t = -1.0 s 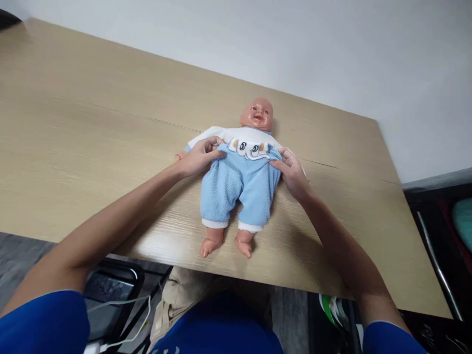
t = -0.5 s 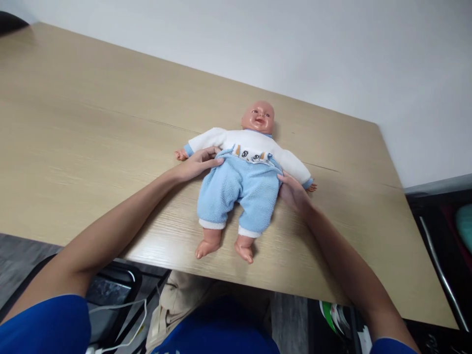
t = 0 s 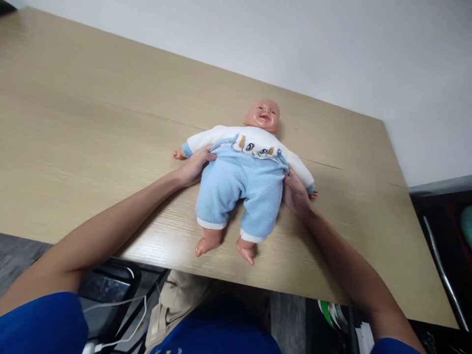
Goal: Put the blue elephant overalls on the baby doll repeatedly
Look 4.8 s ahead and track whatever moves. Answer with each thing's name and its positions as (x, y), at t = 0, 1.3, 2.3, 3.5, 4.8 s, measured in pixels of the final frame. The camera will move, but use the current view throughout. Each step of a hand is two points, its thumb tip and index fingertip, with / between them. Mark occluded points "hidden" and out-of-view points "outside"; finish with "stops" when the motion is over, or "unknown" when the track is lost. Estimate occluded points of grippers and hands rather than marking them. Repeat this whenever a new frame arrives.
left hand: (221, 159)/(227, 156) (225, 143)/(219, 153) (220, 144)/(221, 149) (212, 149)/(215, 147) (204, 137)/(206, 144)
right hand: (280, 169)/(275, 171) (283, 163)/(277, 162) (282, 159)/(282, 168) (219, 140)/(212, 135) (221, 139)/(231, 149)

